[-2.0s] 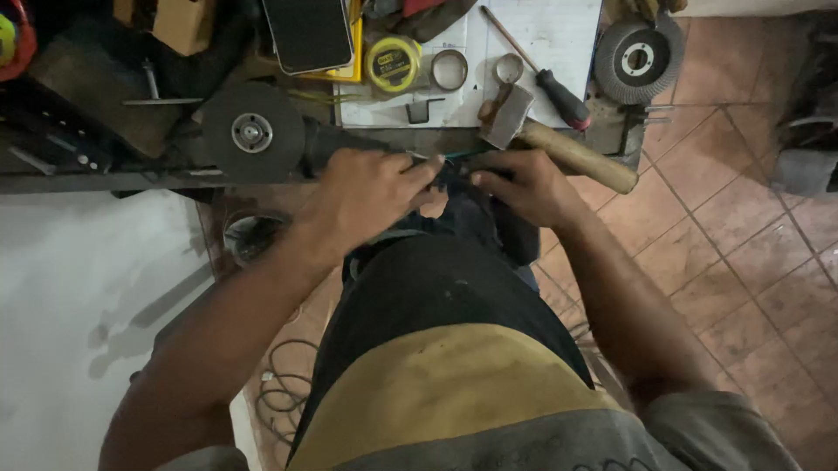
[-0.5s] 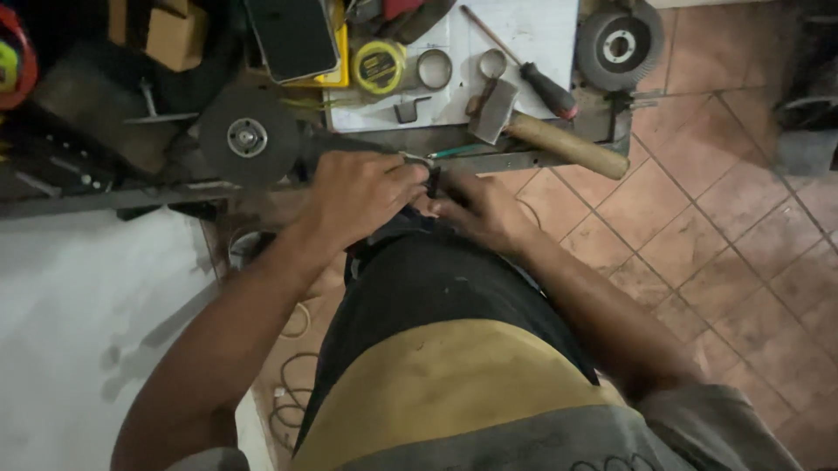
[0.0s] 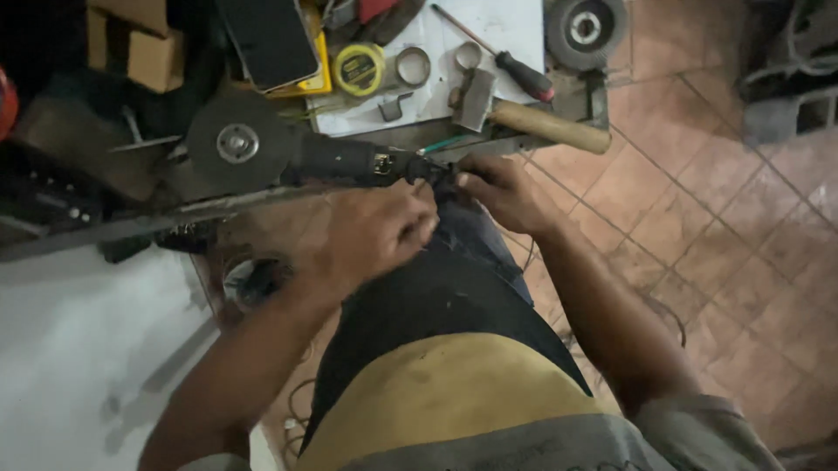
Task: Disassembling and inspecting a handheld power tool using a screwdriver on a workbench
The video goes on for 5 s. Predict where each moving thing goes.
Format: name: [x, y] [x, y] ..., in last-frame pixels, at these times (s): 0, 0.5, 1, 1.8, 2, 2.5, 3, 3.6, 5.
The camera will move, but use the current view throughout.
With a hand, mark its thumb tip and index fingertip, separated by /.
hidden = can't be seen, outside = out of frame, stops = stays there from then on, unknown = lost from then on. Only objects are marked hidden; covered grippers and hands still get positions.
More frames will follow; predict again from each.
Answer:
dark gray cylindrical grinder cover: hidden [480, 168] [483, 258] [486, 388] [487, 418] [507, 470] outside [516, 413] [460, 271]
black power cord: [453, 177] [473, 197] [547, 260] [540, 429] outside [497, 424] [501, 342] [506, 377] [493, 298]
left hand: [438, 223]/[427, 215] [504, 234]/[486, 268] [564, 310]/[526, 318] outside outside outside/[509, 454] outside [514, 419]/[507, 404] [462, 272]/[447, 248]
right hand: [458, 177]/[454, 183] [530, 219]/[520, 186] [576, 260]/[552, 236] [538, 396]/[535, 355] [481, 442]/[482, 395] [526, 470]/[530, 425] outside/[519, 432] [495, 402]/[492, 386] [483, 309]/[478, 287]

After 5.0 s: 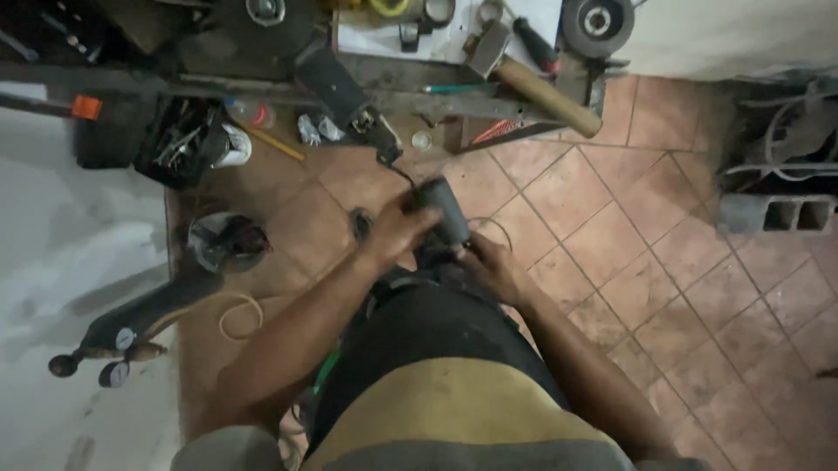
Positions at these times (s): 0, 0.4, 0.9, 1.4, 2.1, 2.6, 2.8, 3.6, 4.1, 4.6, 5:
black angle grinder: [312, 65] [312, 65] [312, 65] [312, 65] [312, 65] [312, 65] [312, 65] [288, 38] [301, 12] stops
dark gray cylindrical grinder cover: [441, 212] [406, 180] [406, 182] [408, 178] [426, 169] [436, 174] [427, 175] [468, 45] [471, 16] hidden hidden
black power cord: [467, 246] [454, 232] [443, 214] [448, 209] hidden hidden hidden [571, 68] [520, 31] outside [447, 9]
left hand: [444, 204]/[433, 191] [388, 171]/[395, 192] [371, 170]/[394, 193] [406, 172]/[408, 194] [417, 173]/[408, 156] [394, 171]/[397, 159] [389, 162]/[387, 158] [424, 34]/[417, 27] [441, 0]/[427, 10] [433, 13]/[417, 13] [407, 27]/[380, 3]
right hand: [455, 252]/[454, 234] [464, 249]/[453, 247] [439, 222]/[442, 208] [435, 218]/[438, 209] [421, 202]/[435, 158] [436, 207]/[443, 157] [413, 209]/[425, 142] [625, 70]/[609, 53] [465, 54]/outside [483, 9]/outside [459, 5]/outside

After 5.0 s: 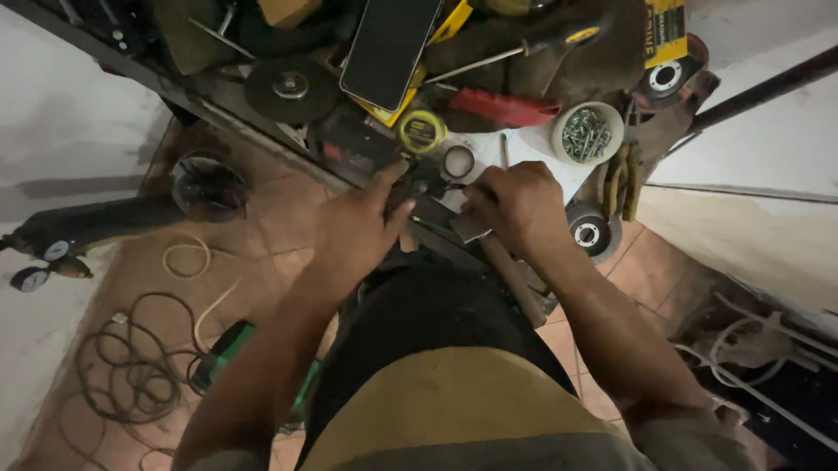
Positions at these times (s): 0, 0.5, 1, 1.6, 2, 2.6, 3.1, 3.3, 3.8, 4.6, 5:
black angle grinder: [333, 126] [327, 154] [326, 151] [329, 152] [326, 149] [325, 149] [324, 148] [325, 146] [327, 148] [323, 145] [324, 135]
black power cord: [458, 188] [452, 192] [446, 194] [449, 197] [443, 198] [450, 194] [443, 192] [443, 194] [446, 188] [458, 196] [452, 191]
left hand: [410, 198]/[399, 165] [406, 205]/[391, 205] [414, 205]/[397, 197] [423, 205]/[416, 174] [427, 209]/[411, 182] [431, 205]/[409, 180] [432, 203]/[414, 173] [428, 198]/[412, 177] [438, 188]/[413, 179] [433, 193]/[420, 191] [435, 187]/[424, 186]
right hand: [469, 191]/[482, 184] [456, 197]/[461, 189] [454, 195]/[468, 186] [452, 199]/[471, 203] [444, 195]/[460, 203] [456, 183]/[456, 191] [446, 188]/[449, 200] [441, 195]/[451, 207] [450, 192]/[454, 197] [458, 208]/[464, 184] [448, 193]/[460, 187]

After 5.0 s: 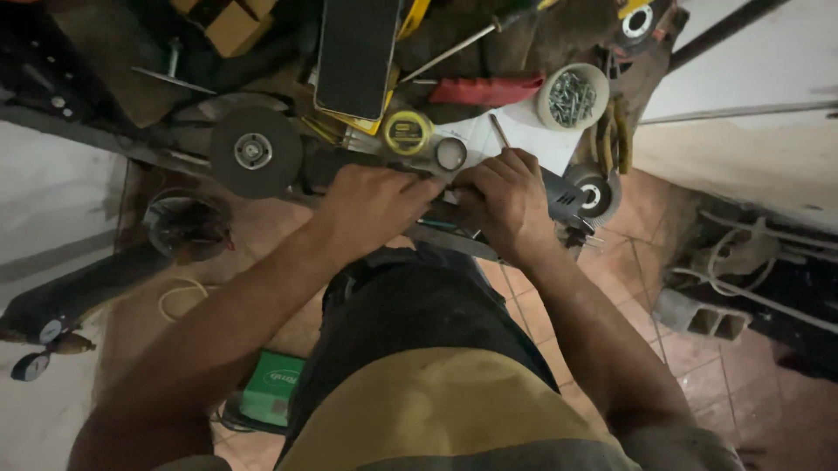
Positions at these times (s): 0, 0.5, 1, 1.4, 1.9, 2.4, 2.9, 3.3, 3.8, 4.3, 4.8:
black angle grinder: [312, 162] [312, 164] [310, 169] [312, 177] [309, 179] [310, 178] [309, 172] [305, 179] [310, 178] [318, 178] [316, 187]
black power cord: [454, 190] [449, 187] [448, 193] [451, 205] [451, 206] [448, 198] [449, 197] [443, 192] [440, 184] stops
left hand: [439, 192]/[428, 193] [434, 198]/[414, 191] [429, 210]/[416, 199] [429, 215]/[407, 212] [426, 217]/[407, 214] [426, 212]/[410, 204] [425, 208]/[405, 205] [429, 196]/[400, 192] [422, 197]/[396, 191] [434, 222]/[412, 199] [442, 231]/[418, 230]
right hand: [451, 193]/[461, 183] [449, 184]/[456, 178] [445, 195]/[445, 185] [450, 210]/[450, 191] [442, 199]/[457, 193] [442, 206]/[447, 187] [442, 198]/[449, 186] [438, 198]/[454, 192] [434, 198]/[437, 175] [439, 195]/[446, 179] [436, 199]/[447, 180]

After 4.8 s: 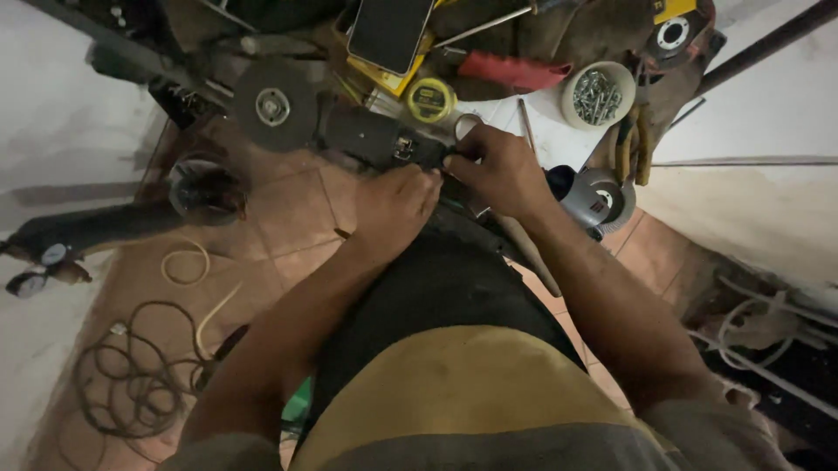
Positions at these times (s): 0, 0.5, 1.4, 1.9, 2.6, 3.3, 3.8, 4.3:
black angle grinder: [333, 126] [332, 122] [332, 111] [333, 116] [332, 103] [338, 106] [334, 105] [336, 99]
black power cord: [453, 154] [454, 146] [456, 138] [454, 153] [521, 189] stops
left hand: [446, 193]/[423, 190] [443, 207]/[441, 184] [416, 151]/[424, 122] [470, 170]/[443, 140] [455, 157]/[458, 135] [444, 175]/[445, 148] [458, 165]/[453, 139] [451, 160]/[450, 138]
right hand: [447, 163]/[461, 149] [443, 154]/[460, 148] [463, 147]/[466, 140] [442, 162]/[454, 152] [475, 150]/[505, 114] [473, 232]/[483, 250] [470, 166]/[480, 167] [487, 176]/[480, 184]

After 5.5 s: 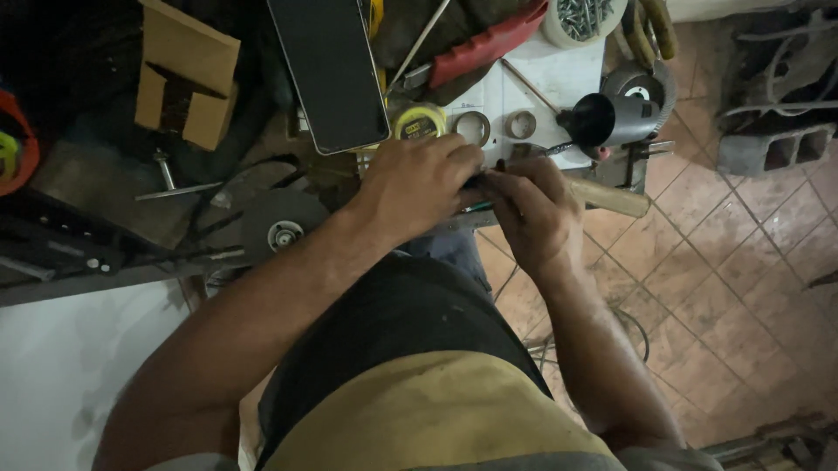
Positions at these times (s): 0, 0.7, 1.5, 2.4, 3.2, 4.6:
black angle grinder: [340, 217] [344, 214] [355, 217] [355, 187] [341, 181] [381, 158]
small metal screw: hidden hidden [533, 192] [496, 199] [506, 187] hidden
left hand: [487, 198]/[470, 167] [482, 193]/[488, 161] [510, 170]/[466, 157] [475, 205]/[454, 168] [477, 202]/[479, 137] [463, 93]/[549, 134]
right hand: [487, 183]/[488, 174] [493, 181]/[494, 171] [535, 199]/[546, 184] [496, 210]/[509, 196] [517, 185]/[522, 174] [518, 168]/[529, 153]

